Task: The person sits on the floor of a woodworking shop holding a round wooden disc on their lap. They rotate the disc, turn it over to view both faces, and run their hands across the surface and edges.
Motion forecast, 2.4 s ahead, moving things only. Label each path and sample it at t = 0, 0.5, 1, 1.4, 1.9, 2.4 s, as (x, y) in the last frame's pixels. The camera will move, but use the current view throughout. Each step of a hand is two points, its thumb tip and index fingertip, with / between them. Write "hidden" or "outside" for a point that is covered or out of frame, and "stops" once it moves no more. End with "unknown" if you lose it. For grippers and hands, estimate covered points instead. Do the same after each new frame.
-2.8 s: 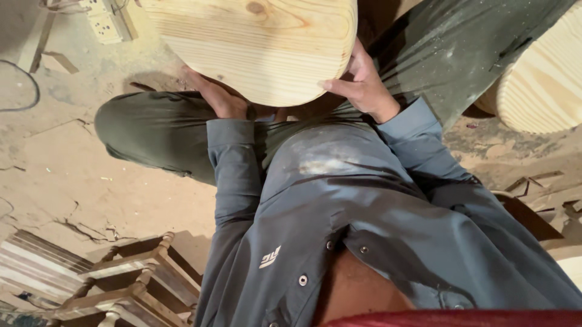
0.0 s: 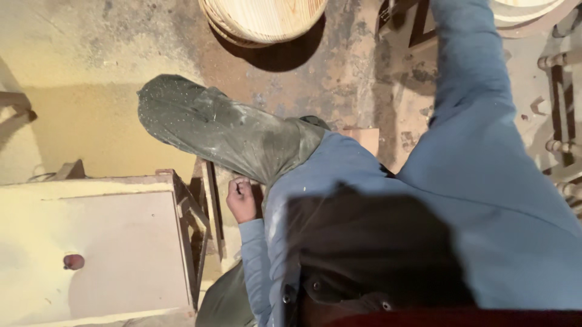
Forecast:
round pine disc with striped grain: hidden hidden hidden (185, 237) (231, 268) (289, 318)
left hand: (246, 181)/(247, 181) (226, 184)/(222, 181) (202, 219)/(142, 207) (196, 314)/(191, 311) (201, 310)/(191, 295) outside

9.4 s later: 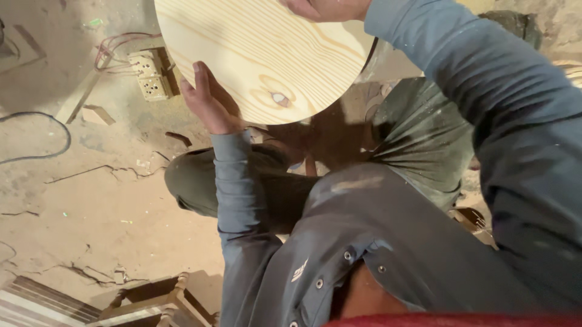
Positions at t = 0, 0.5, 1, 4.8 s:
round pine disc with striped grain: (264, 41) (267, 48) (283, 47) (261, 51)
left hand: (195, 69)/(189, 60) (187, 33)/outside (207, 40)/(183, 6) (172, 48)/(147, 22)

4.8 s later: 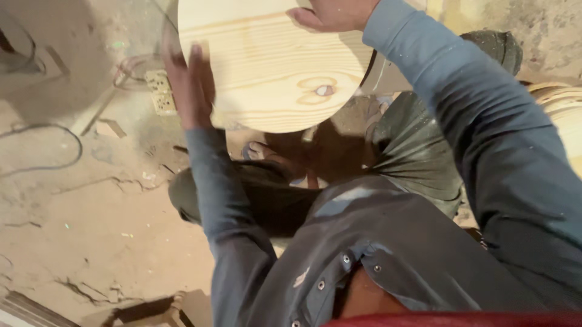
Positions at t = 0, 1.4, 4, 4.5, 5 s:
round pine disc with striped grain: (275, 53) (297, 40) (271, 33) (267, 30) (264, 29)
left hand: (198, 46)/(177, 25) (221, 34)/(208, 16) (193, 58)/(182, 43) (190, 59)/(179, 48) (196, 58)/(183, 48)

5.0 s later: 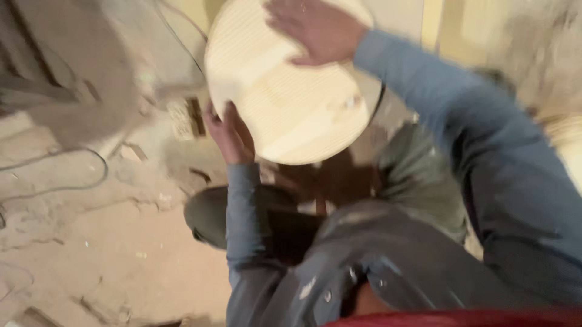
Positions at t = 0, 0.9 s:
left hand: (227, 100)/(215, 90) (230, 84)/(221, 67)
right hand: (288, 58)/(272, 12) (312, 88)/(325, 36)

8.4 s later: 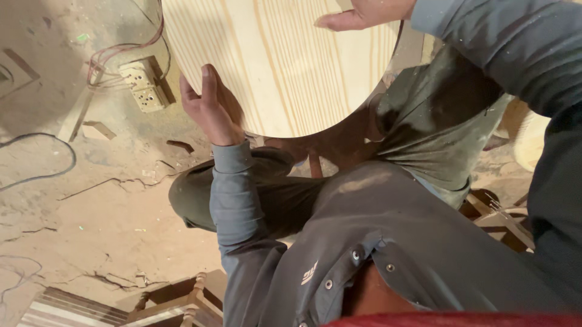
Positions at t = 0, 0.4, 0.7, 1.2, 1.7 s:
round pine disc with striped grain: (280, 44) (292, 55) (340, 102) (481, 93) (504, 126)
left hand: (205, 68)/(195, 53) (221, 79)/(214, 70) (299, 160)/(274, 124) (381, 115)/(346, 72) (389, 170)/(396, 149)

